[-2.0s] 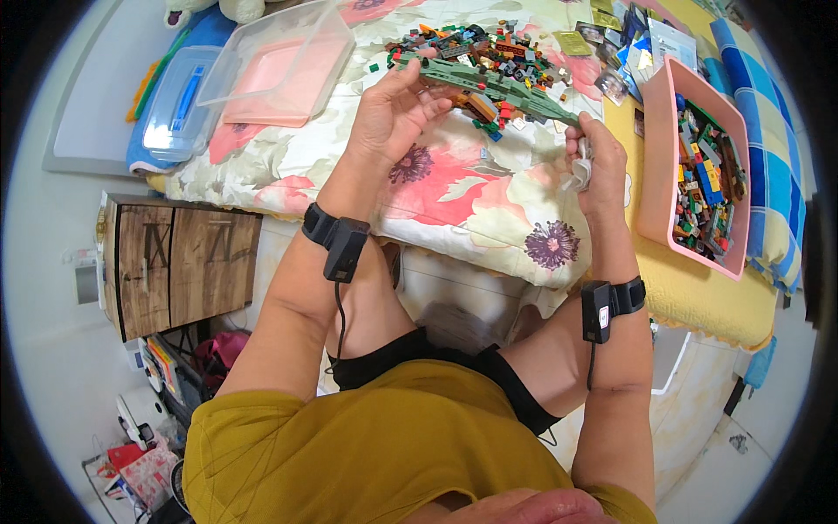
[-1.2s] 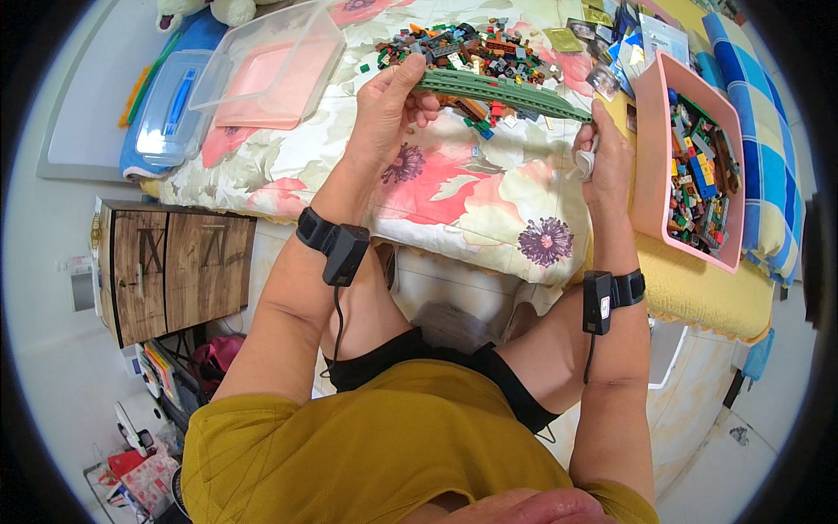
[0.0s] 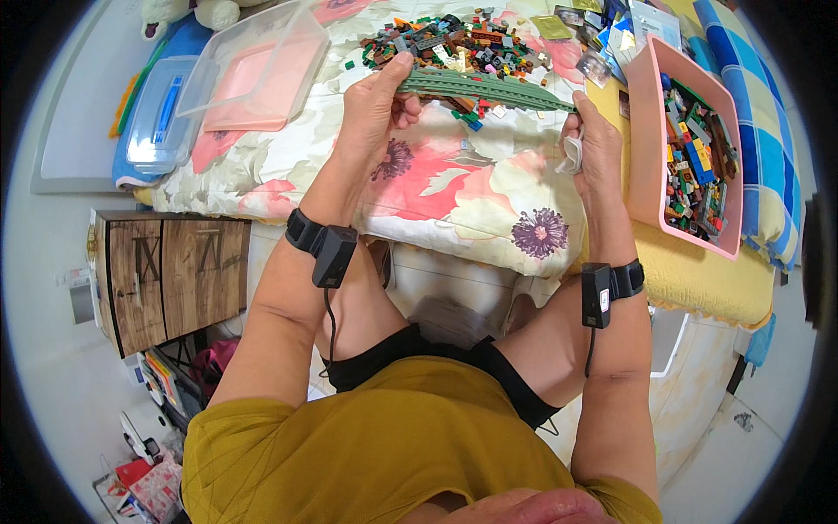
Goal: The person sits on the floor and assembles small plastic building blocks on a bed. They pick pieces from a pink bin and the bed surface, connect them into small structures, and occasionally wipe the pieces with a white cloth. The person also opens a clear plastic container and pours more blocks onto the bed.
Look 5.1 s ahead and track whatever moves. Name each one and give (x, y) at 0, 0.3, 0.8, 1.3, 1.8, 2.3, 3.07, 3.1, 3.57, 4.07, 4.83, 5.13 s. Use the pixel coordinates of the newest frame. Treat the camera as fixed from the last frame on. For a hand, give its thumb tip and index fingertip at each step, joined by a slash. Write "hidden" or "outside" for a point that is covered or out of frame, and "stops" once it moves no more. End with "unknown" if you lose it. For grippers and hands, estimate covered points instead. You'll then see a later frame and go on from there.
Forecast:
green building-block ship: (484, 86) (485, 86) (481, 85) (481, 84) (478, 85) (488, 132) (486, 142) (487, 141) (493, 139) (350, 69) (325, 114) (329, 109)
white cloth: (570, 155) (569, 153) (571, 147) (574, 147) (569, 147) (564, 162) hidden hidden hidden hidden (548, 148) (535, 146)
left hand: (405, 54)/(417, 87) (404, 56)/(418, 80) (421, 80)/(422, 57) (421, 81)/(422, 60) (421, 86)/(423, 62) (449, 142)/(439, 138) (425, 156)/(412, 133) (426, 156)/(414, 132) (437, 152)/(432, 135) (324, 124)/(309, 113) (312, 160)/(297, 149) (319, 144)/(302, 143)
right hand: (576, 93)/(568, 113) (575, 94)/(564, 115) (574, 94)/(563, 98) (575, 93)/(557, 97) (573, 95)/(556, 86) (553, 115)/(550, 132) (572, 113)/(577, 124) (571, 113)/(576, 123) (575, 111)/(579, 116) (570, 109)/(575, 115) (542, 157)/(546, 125) (537, 148)/(533, 133)

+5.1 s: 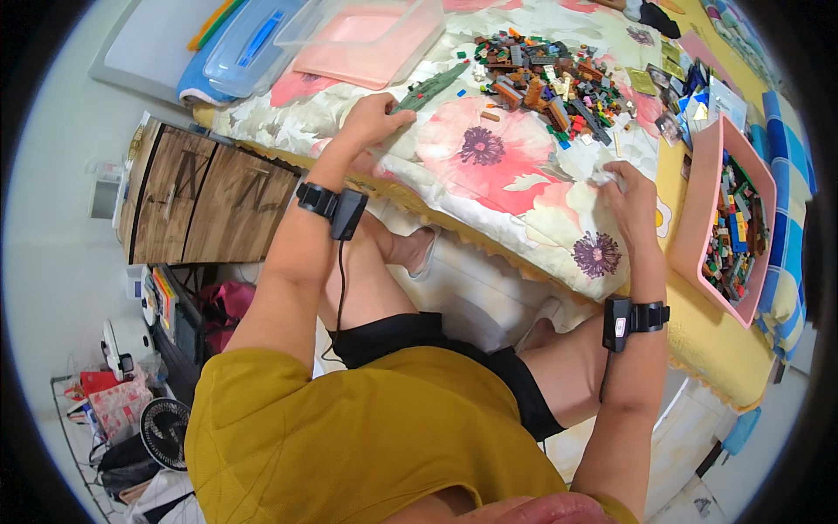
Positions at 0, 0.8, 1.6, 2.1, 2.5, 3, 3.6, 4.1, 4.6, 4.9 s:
green building-block ship: (429, 88) (583, 142) (575, 150) (587, 138) (585, 129) (589, 124) (591, 139) (578, 145) (584, 158) (573, 173)
white cloth: (606, 179) (650, 143) (622, 151) (662, 141) (594, 149) (579, 157) (589, 152) (605, 147) (703, 171) (714, 176)
left hand: (411, 116)/(393, 110) (553, 158)/(537, 132) (552, 153)/(557, 131) (562, 156)/(550, 131) (564, 150)/(552, 135) (569, 156)/(575, 131) (562, 152)/(573, 131) (567, 155)/(571, 137) (545, 143)/(549, 136) (533, 160)/(535, 154)
right hand: (608, 182)/(607, 168) (653, 151)/(653, 134) (635, 155)/(631, 139) (664, 157)/(667, 142) (597, 157)/(600, 145) (584, 165)/(584, 150) (599, 160)/(601, 144) (616, 159)/(613, 144) (709, 173)/(703, 166) (720, 181)/(713, 173)

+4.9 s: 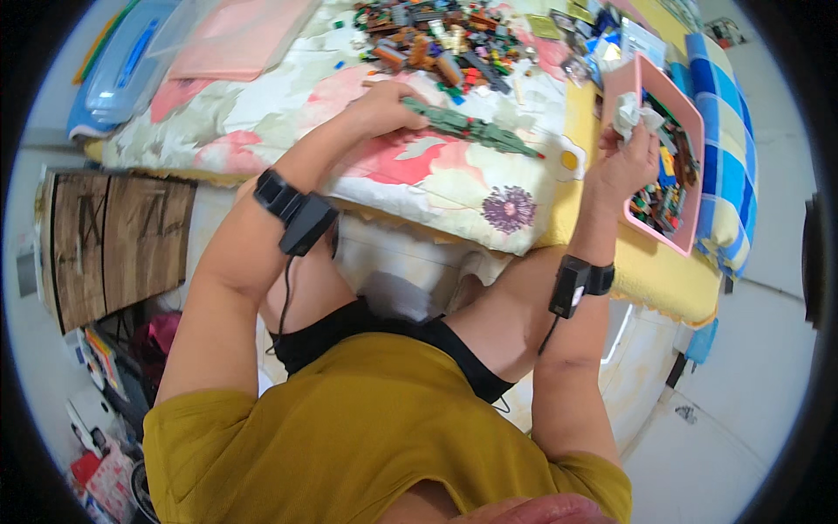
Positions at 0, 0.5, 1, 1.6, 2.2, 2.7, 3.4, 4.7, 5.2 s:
green building-block ship: (471, 128) (469, 128) (482, 129) (498, 129) (479, 79) (476, 68) (377, 13) outside outside
white cloth: (634, 115) (643, 136) (627, 123) (620, 118) (619, 122) (611, 119) (529, 94) hidden (511, 97)
brown, orange and grey block structure: (419, 52) (419, 52) (419, 52) (419, 52) (419, 52) (419, 52) (419, 52) (434, 59) (471, 53)
left hand: (425, 122)/(427, 115) (410, 121)/(413, 95) (431, 125)/(437, 105) (439, 133)/(436, 121) (428, 85)/(453, 101) (425, 70)/(452, 101) (364, 31)/(385, 35) (371, 5)/(390, 10) (394, 12)/(410, 20)
right hand: (642, 120)/(632, 112) (658, 141)/(643, 123) (641, 126)/(624, 113) (631, 120)/(618, 109) (632, 124)/(618, 113) (625, 119)/(612, 108) (527, 100)/(530, 82) (443, 64)/(444, 44) (510, 55)/(502, 57)

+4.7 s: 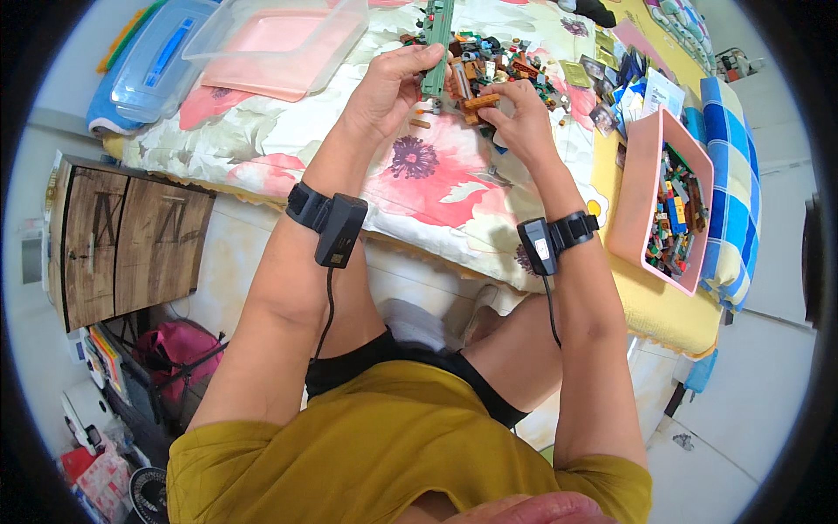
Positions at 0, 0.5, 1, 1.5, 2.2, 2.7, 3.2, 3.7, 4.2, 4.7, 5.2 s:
green building-block ship: (439, 33) (461, 37) (455, 48) (472, 81) (477, 82) (458, 81) (448, 90) stops
white cloth: hidden (546, 146) (551, 154) (487, 197) (497, 201) (516, 184) hidden hidden hidden hidden hidden
brown, orange and grey block structure: (479, 103) (514, 102) (528, 130) (487, 161) (479, 158) (508, 147) (508, 148) (537, 163) (536, 163) (562, 167) (540, 179)
small flat brown block: hidden hidden hidden hidden hidden (467, 138) (471, 136) (495, 129) (496, 123) (469, 90) hidden
left hand: (433, 47)/(447, 52) (454, 56)/(464, 64) (454, 62)/(461, 66) (468, 86)/(469, 87) (467, 104)/(462, 101) (436, 91)/(413, 86) (489, 162)/(479, 153) (508, 154)/(505, 143) (498, 141)/(489, 143) (471, 101)/(465, 98) (497, 147)/(515, 139)
right hand: (485, 108)/(488, 88) (549, 106)/(540, 106) (532, 139)/(542, 134) (480, 188)/(484, 184) (487, 165)/(490, 170) (510, 162)/(521, 162) (504, 163)/(514, 161) (516, 166)/(531, 156) (519, 168)/(534, 160) (538, 166)/(553, 156) (524, 179)/(547, 153)

